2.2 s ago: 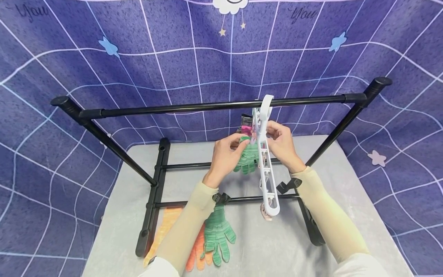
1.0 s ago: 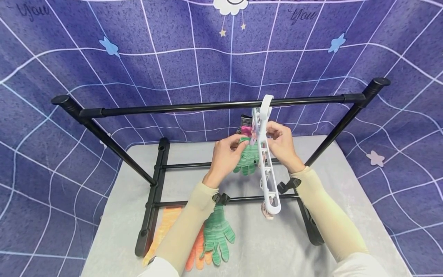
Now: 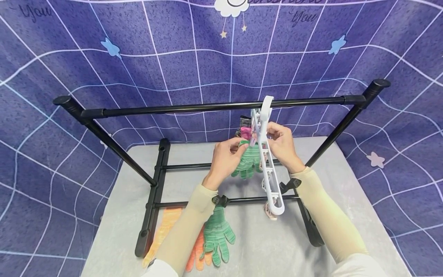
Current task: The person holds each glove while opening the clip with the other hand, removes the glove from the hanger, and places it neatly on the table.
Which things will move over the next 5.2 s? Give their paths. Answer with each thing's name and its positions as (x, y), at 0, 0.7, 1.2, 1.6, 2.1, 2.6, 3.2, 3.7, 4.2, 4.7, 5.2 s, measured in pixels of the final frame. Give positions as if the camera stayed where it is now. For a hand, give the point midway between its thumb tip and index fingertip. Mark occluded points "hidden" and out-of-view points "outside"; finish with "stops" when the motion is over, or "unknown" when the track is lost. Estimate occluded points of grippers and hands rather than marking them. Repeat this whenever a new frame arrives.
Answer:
green knit glove: (248, 160) (247, 164) (246, 166) (244, 169) (243, 171) (244, 173) (240, 185) (238, 193) (239, 193) (240, 196) (241, 201)
left hand: (243, 142) (241, 146) (238, 149) (236, 152) (236, 156) (236, 157) (231, 169) (230, 178) (231, 178) (231, 181) (232, 186)
right hand: (253, 136) (253, 136) (253, 136) (255, 136) (255, 135) (257, 135) (265, 126) (260, 120) (256, 118) stops

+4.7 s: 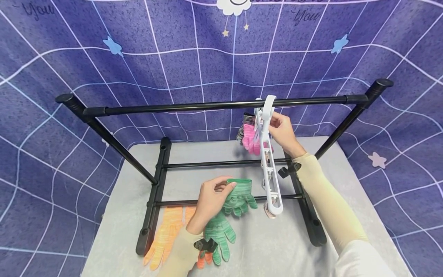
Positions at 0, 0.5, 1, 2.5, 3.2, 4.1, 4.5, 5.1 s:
green knit glove: (239, 197) (241, 202) (245, 214) (245, 227) (244, 225) (243, 229) stops
left hand: (231, 181) (232, 186) (236, 197) (237, 209) (234, 209) (230, 215) (229, 216) (228, 220)

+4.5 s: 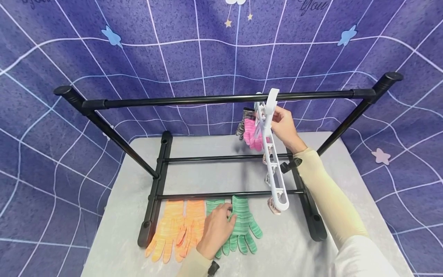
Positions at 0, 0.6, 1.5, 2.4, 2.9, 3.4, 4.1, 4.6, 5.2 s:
left hand: (230, 211) (229, 215) (229, 186) (235, 146) (239, 129) (246, 123) (247, 125) stops

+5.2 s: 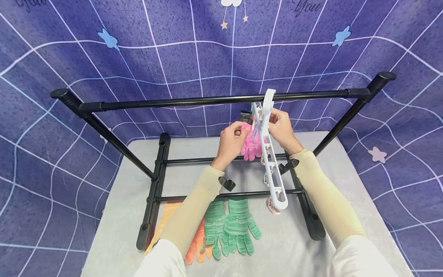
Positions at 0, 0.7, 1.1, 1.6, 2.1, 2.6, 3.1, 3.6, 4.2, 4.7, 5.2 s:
pink knit glove: (251, 142) (251, 144) (249, 147) (249, 150) (248, 153) (249, 159) (250, 169) (253, 176) (254, 186) (256, 195) (259, 203)
left hand: (245, 127) (245, 129) (244, 131) (241, 134) (240, 137) (240, 144) (242, 154) (245, 161) (248, 170) (251, 180) (254, 188)

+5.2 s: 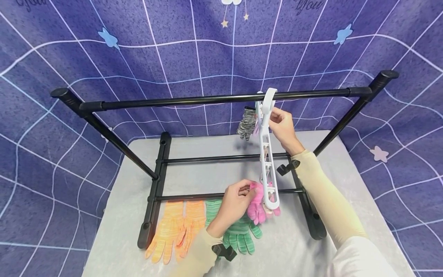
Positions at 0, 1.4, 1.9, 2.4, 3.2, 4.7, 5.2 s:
pink knit glove: (260, 202) (270, 219) (271, 221) (271, 223) (267, 225) stops
left hand: (254, 187) (263, 201) (263, 203) (263, 205) (259, 204) (256, 205) (254, 203)
right hand: (256, 114) (270, 108) (264, 104) (259, 102) (259, 101) (257, 104) (255, 104)

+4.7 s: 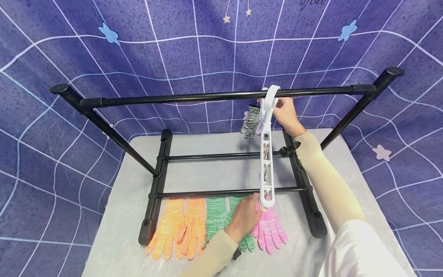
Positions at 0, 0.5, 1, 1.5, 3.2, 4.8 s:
left hand: (257, 203) (255, 201) (253, 204) (253, 204) (232, 144) (246, 108)

